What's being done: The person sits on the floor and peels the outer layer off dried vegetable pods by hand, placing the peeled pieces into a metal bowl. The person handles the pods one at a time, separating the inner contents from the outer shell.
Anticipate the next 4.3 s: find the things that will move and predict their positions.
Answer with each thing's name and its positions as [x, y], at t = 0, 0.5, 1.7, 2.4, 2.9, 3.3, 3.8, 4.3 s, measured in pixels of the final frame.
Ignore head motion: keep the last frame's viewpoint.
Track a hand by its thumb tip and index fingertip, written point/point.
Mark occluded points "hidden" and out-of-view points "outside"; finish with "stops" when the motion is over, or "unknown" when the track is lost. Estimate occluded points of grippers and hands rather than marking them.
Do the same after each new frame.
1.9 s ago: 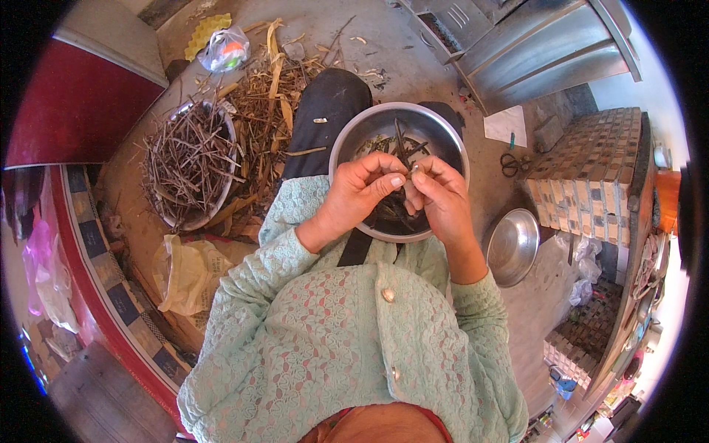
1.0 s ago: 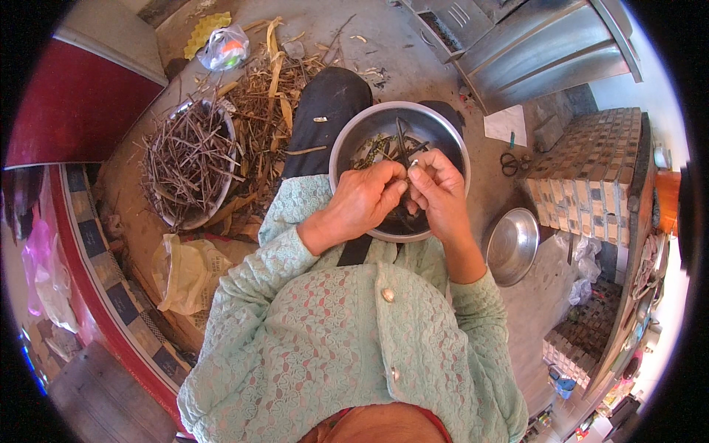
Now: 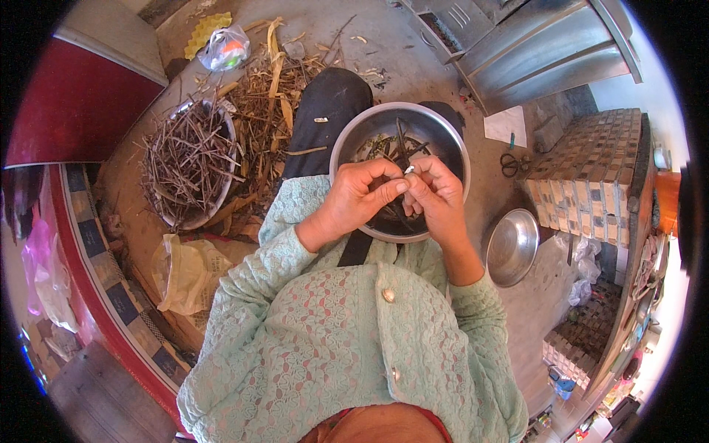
short dark dried pod: [408, 172] [417, 166] [376, 189] [407, 169] [398, 173] [397, 175] [397, 181] [403, 182]
left hand: [404, 185]/[399, 185] [392, 171]/[398, 169] [325, 118]/[361, 131] [399, 180]/[407, 168] [398, 179]/[399, 172] [394, 178]/[390, 176] [396, 188]/[389, 185] [397, 183]/[398, 185]
right hand: [410, 177]/[409, 176] [421, 169]/[418, 172] [375, 201]/[381, 182] [412, 181]/[408, 181] [401, 182]/[402, 184] [395, 187]/[403, 187] [396, 194]/[411, 197] [401, 195]/[406, 201]

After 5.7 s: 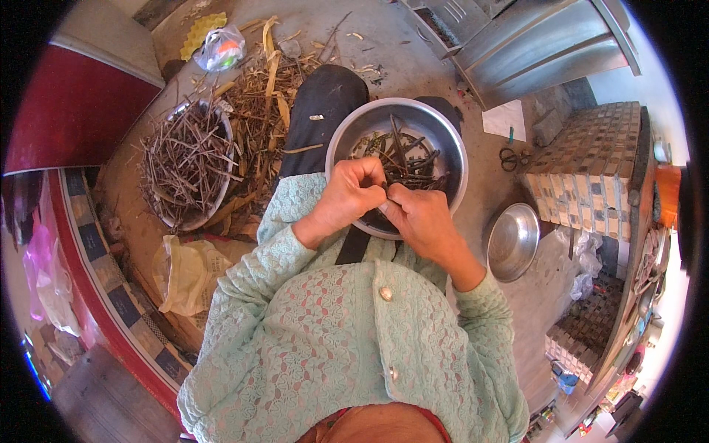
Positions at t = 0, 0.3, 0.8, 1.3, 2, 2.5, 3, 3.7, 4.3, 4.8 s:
short dark dried pod: [385, 190] [385, 193] [386, 185] [396, 178] [396, 177] [397, 172] [398, 165] [393, 166] [397, 168] [399, 168]
left hand: [379, 192]/[374, 192] [376, 193]/[373, 191] [379, 183]/[379, 181] [382, 172]/[389, 171] [391, 172]/[391, 175] [385, 167]/[389, 166] stops
right hand: [380, 204]/[394, 202] [382, 205]/[394, 207] [393, 185]/[398, 185] [405, 178]/[404, 188] [401, 181]/[401, 184] [405, 172]/[398, 182] [410, 168]/[403, 175] [402, 172]/[403, 172] stops

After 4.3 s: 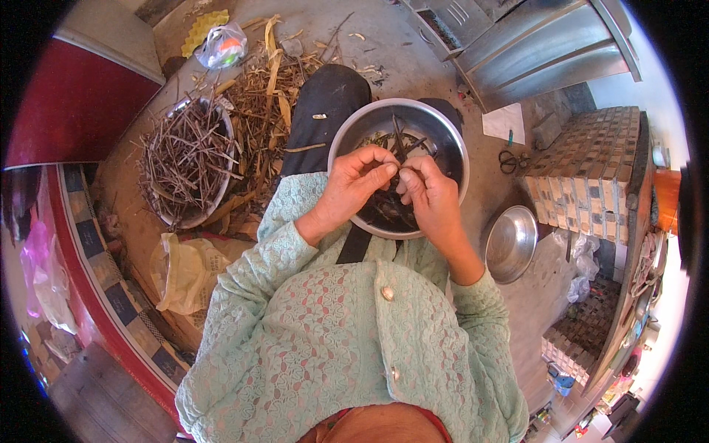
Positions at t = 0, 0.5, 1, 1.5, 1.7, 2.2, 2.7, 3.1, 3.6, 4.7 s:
short dark dried pod: [399, 168] [401, 168] [395, 174] [390, 180] [391, 183] [391, 186] [393, 182] [395, 174] [399, 179] [395, 182]
left hand: [392, 170]/[396, 165] [391, 171]/[393, 166] [389, 179]/[388, 177] [382, 183]/[383, 186] [384, 189]/[390, 191] [383, 188]/[387, 187] [391, 184]/[386, 187] [387, 181]/[387, 184] [389, 185]/[386, 185] [386, 189]/[386, 191]
right hand: [405, 172]/[405, 170] [407, 172]/[404, 172] [397, 180]/[402, 182] [390, 185]/[402, 189] [394, 186]/[403, 191] [394, 188]/[401, 190] [397, 181]/[399, 184] [396, 181]/[401, 178] [397, 186]/[399, 183] [396, 193]/[403, 171]

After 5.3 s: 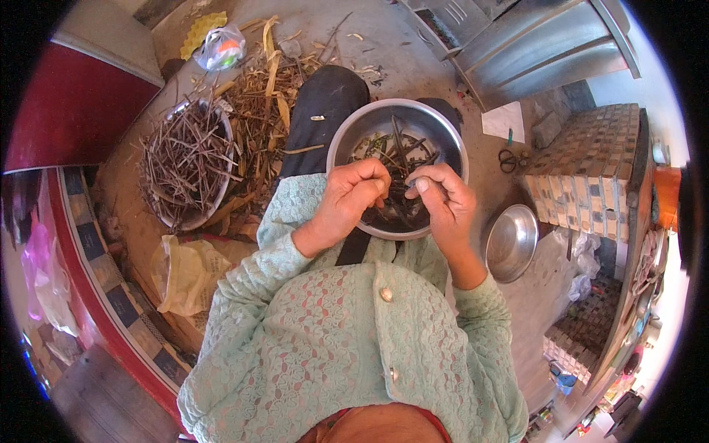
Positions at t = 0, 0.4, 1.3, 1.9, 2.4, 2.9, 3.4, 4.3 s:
short dark dried pod: [411, 184] [404, 181] [405, 183] [415, 156] hidden hidden hidden hidden
long dark dried pod: hidden hidden hidden hidden hidden [432, 142] [431, 139] [401, 163]
left hand: [383, 184]/[387, 194] [399, 189]/[398, 184] [399, 187]/[401, 190] [329, 149]/[328, 144] [310, 141]/[306, 126] [385, 193]/[378, 164] [400, 192]/[399, 161] [394, 167]/[398, 159]
right hand: [417, 183]/[413, 176] [413, 183]/[410, 177] [412, 186]/[409, 186] [423, 162]/[420, 149] [407, 164]/[415, 159] [427, 158]/[432, 151] [427, 159]/[432, 153] [401, 176]/[408, 172]

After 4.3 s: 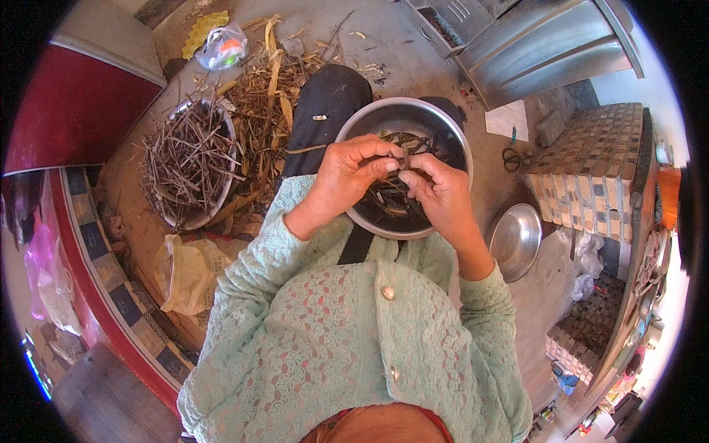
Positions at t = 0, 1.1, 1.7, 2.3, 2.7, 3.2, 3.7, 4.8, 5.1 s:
long dark dried pod: [403, 163] [403, 174] [403, 178] [400, 178] [400, 179] [403, 177] [430, 165] [425, 163] [423, 162]
left hand: [396, 166]/[400, 159] [399, 175]/[395, 171] [395, 173]/[389, 173] [391, 178]/[389, 173] [388, 177]/[390, 176] [376, 157]/[382, 157] [365, 144]/[371, 142] [405, 176]/[405, 176] [400, 178]/[400, 174]
right hand: [403, 176]/[410, 172] [398, 184]/[415, 183] [395, 185]/[415, 183] [397, 187]/[409, 183] [393, 188]/[406, 182] [406, 176]/[417, 172] [435, 160]/[430, 153] [422, 162]/[413, 155] [425, 161]/[419, 151]

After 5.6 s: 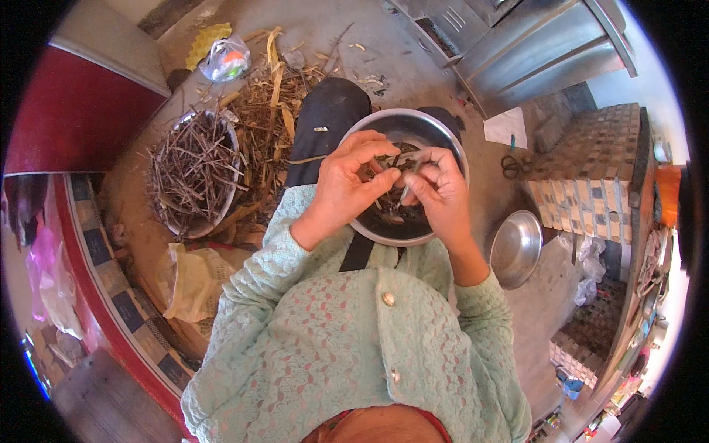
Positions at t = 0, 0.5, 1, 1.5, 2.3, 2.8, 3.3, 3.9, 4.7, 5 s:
long dark dried pod: [412, 163] [399, 173] [401, 180] [416, 167] [428, 179] [434, 175] [407, 178] [423, 163] hidden hidden
left hand: [392, 180]/[395, 156] [394, 177]/[390, 169] [389, 184]/[381, 178] [390, 191]/[381, 189] [399, 187]/[410, 177] [401, 187]/[412, 172] [402, 190]/[403, 163] [406, 192]/[411, 154] [283, 139]/[274, 116] [375, 196]/[372, 185]
right hand: [409, 175]/[414, 165] [396, 184]/[406, 178] [405, 188]/[415, 176] [415, 179]/[413, 169] [442, 161]/[426, 154] [452, 159]/[434, 151] [409, 182]/[407, 176] [410, 173]/[412, 174] [399, 201]/[397, 177] [399, 200]/[400, 184]

